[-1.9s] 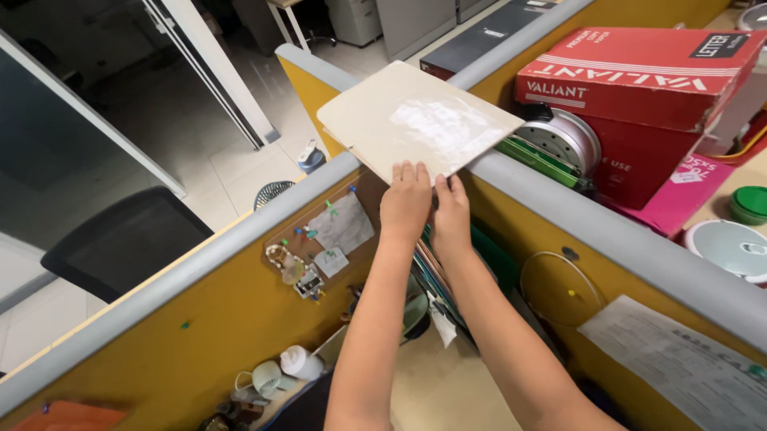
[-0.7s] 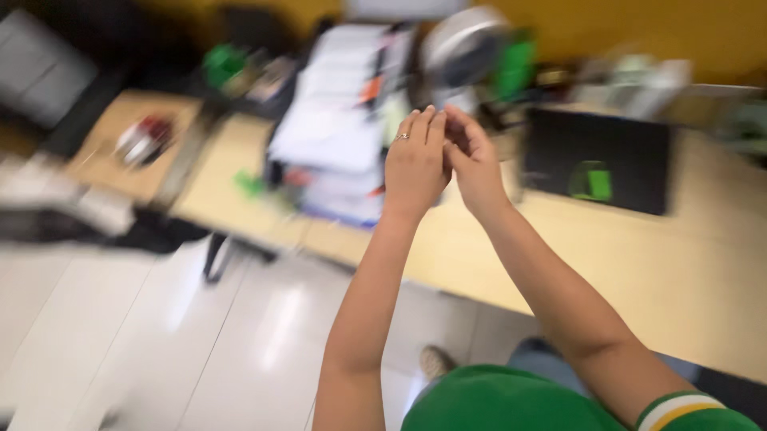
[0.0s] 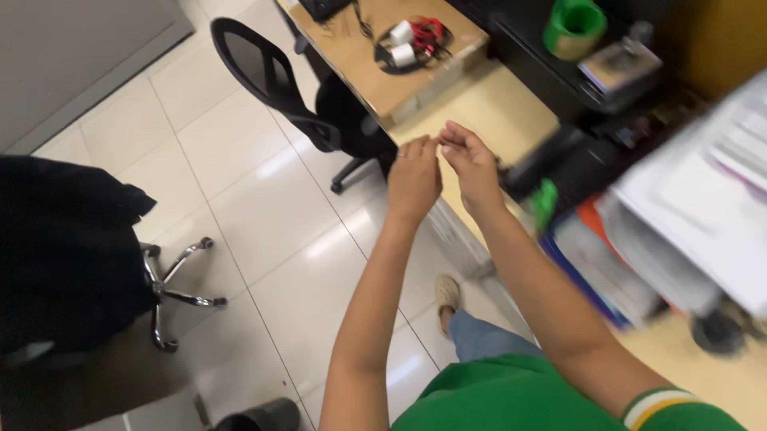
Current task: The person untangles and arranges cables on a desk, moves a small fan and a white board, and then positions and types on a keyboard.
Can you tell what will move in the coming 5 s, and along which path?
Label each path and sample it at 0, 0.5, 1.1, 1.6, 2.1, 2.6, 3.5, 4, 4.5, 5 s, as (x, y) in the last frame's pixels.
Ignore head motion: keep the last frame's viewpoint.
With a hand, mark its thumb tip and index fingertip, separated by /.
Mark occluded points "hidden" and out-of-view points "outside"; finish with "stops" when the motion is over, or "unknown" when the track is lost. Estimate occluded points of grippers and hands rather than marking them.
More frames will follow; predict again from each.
black wired keyboard: (326, 6) (326, 6) (326, 6) (371, 24) (363, 16) (381, 19) (631, 354) outside outside outside
black keyboard cable: (362, 20) (362, 20) (362, 20) (360, 76) (340, 71) (342, 86) (494, 324) outside outside outside
left hand: (434, 162)/(437, 141) (380, 84)/(381, 71) (367, 67)/(366, 59) (339, 78)/(336, 81) (343, 78)/(344, 71) (348, 104)/(368, 101) (514, 325)/(530, 330) outside outside outside
right hand: (447, 151)/(448, 128) (408, 87)/(412, 76) (392, 78)/(394, 67) (365, 91)/(377, 89) (359, 75)/(372, 68) (365, 84)/(387, 70) (545, 341)/(585, 353) outside outside outside

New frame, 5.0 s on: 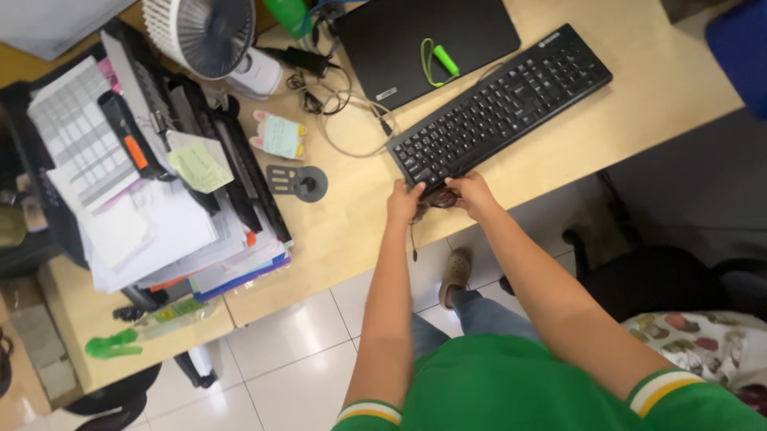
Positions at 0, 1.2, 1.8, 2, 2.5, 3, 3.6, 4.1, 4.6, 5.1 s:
black wired keyboard: (500, 109) (511, 121) stops
beige cable: (356, 127) (354, 126) (336, 93) (333, 90) (343, 99) (324, 120) (289, 93) (298, 77) (294, 93) (307, 96)
black keyboard cable: (436, 200) (488, 179) stops
left hand: (423, 185)/(408, 180) (353, 131)/(354, 122) (328, 111)/(322, 90) (314, 101)/(292, 76) (317, 104)/(320, 111) (268, 78)/(283, 80) (255, 91)/(264, 71) (297, 87)/(321, 93) (257, 94)/(271, 79) (286, 89)/(294, 103)
right hand: (448, 180)/(454, 174) (375, 144)/(384, 134) (360, 95)/(356, 84) (362, 83)/(359, 76) (375, 91)/(371, 88) (361, 135)/(359, 139) (317, 115)/(316, 117) (308, 59)/(319, 55) (332, 116)/(331, 111) (330, 94)/(324, 90)

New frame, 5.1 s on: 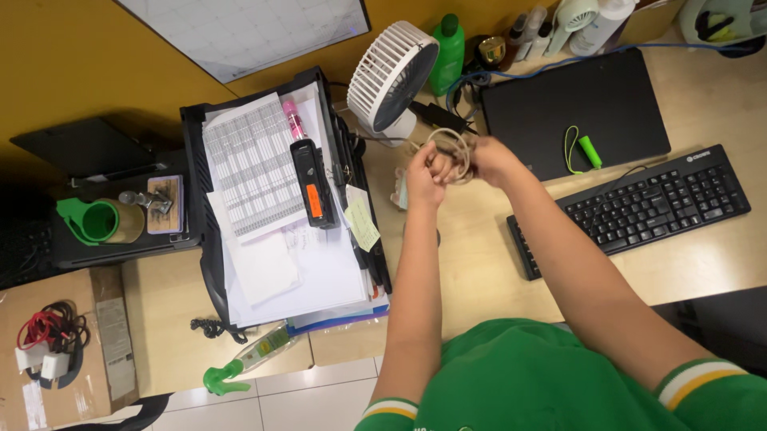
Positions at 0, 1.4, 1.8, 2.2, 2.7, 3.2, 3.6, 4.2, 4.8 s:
beige cable: (447, 154) (470, 156) (441, 160) (440, 152) (437, 152) (440, 147) (435, 143) stops
left hand: (425, 143)/(430, 159) (477, 161)/(475, 148) (477, 154)/(476, 145) (474, 154)/(477, 128) (470, 144)/(470, 132) (471, 146)/(476, 128) (470, 143)/(476, 128) (470, 134)/(474, 119) (469, 134)/(474, 125)
right hand: (462, 152)/(455, 147) (486, 152)/(478, 160) (498, 155)/(500, 133) (498, 160)/(509, 127) (501, 158)/(509, 125) (493, 161)/(502, 120) (490, 161)/(502, 119) (491, 153)/(497, 112) (491, 154)/(495, 112)

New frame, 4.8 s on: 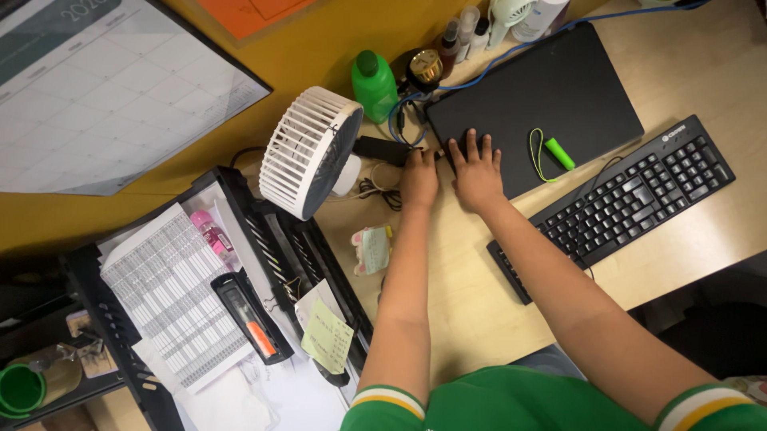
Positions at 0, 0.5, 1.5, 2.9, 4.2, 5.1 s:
small green stick with lanyard: (558, 153) (558, 153) (558, 153) (558, 153) (558, 153) (552, 178)
left hand: (428, 162)/(431, 150) (428, 159)/(430, 148) (434, 169)/(434, 166) (434, 185)/(435, 172) (445, 170)/(441, 159) (541, 223)/(535, 217)
right hand: (456, 184)/(452, 140) (456, 184)/(452, 139) (455, 188)/(453, 140) (455, 180)/(454, 139) (469, 182)/(469, 146) (569, 195)/(568, 191)

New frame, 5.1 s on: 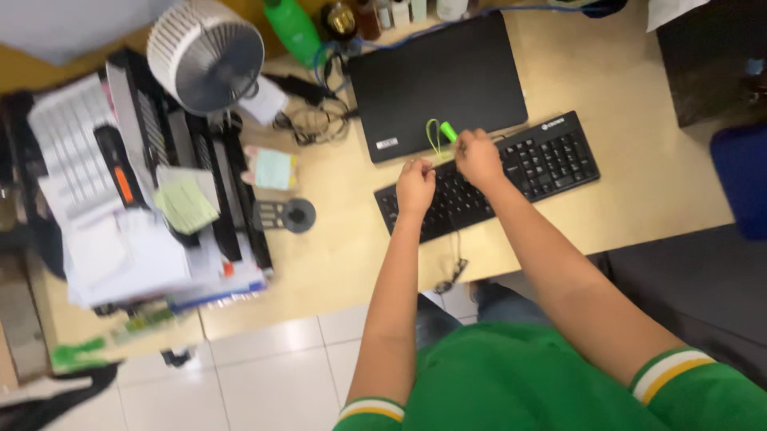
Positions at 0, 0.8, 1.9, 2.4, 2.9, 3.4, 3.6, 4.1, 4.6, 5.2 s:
small green stick with lanyard: (448, 133) (333, 219) (278, 201) stops
black keyboard cable: (453, 274) (453, 274) (453, 274) (465, 255) (470, 251) (457, 211) (446, 174) (355, 180) (354, 165) (372, 160)
left hand: (433, 172)/(429, 166) (331, 228)/(328, 224) (378, 215)/(373, 211) (465, 265)/(467, 249) (475, 251)/(474, 237) (440, 207)/(440, 192) (419, 212)/(425, 208) (334, 166)/(338, 160) (331, 134)/(328, 129) (360, 108)/(357, 104)
right hand: (460, 150)/(461, 147) (352, 232)/(343, 226) (393, 207)/(391, 201) (476, 247)/(474, 231) (475, 262)/(477, 244) (452, 225)/(460, 198) (434, 182)/(452, 155) (364, 181)/(363, 178) (352, 157)/(353, 146) (382, 127)/(383, 105)

